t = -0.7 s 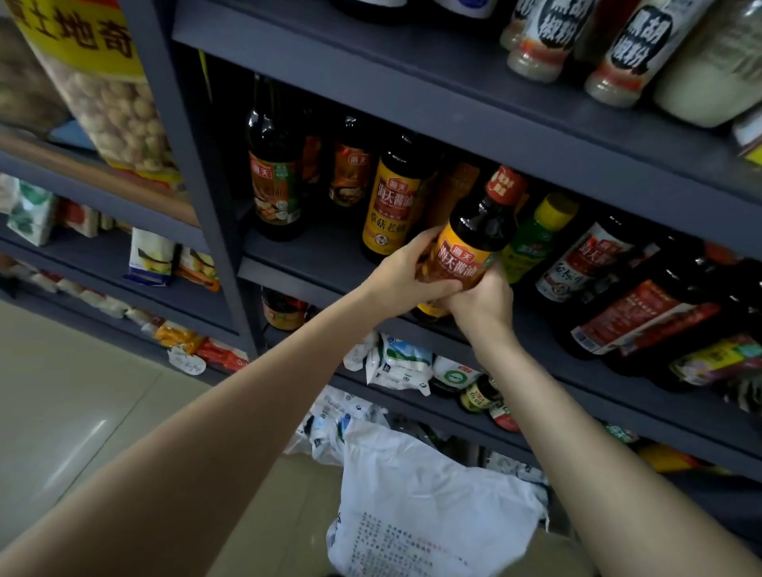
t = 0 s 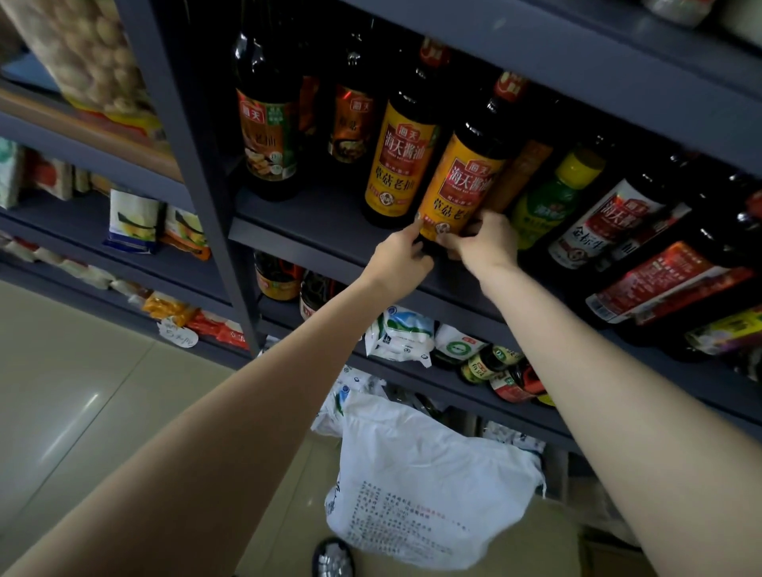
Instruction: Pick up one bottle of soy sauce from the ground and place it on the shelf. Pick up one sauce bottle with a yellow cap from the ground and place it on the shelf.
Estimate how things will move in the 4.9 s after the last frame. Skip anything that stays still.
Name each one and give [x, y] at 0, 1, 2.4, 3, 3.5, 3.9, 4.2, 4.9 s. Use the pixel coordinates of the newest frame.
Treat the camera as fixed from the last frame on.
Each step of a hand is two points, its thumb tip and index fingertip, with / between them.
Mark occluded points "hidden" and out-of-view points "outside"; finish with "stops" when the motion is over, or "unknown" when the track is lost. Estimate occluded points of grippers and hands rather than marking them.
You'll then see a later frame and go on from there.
soybean paste jar with yellow and red label: hidden [221, 415] [128, 405] hidden hidden hidden hidden hidden
left hand: [425, 260]/[415, 216] [144, 411]/[166, 392] [119, 425]/[145, 382] unknown
right hand: [429, 237]/[455, 223] [259, 403]/[252, 409] [117, 395]/[95, 386] unknown

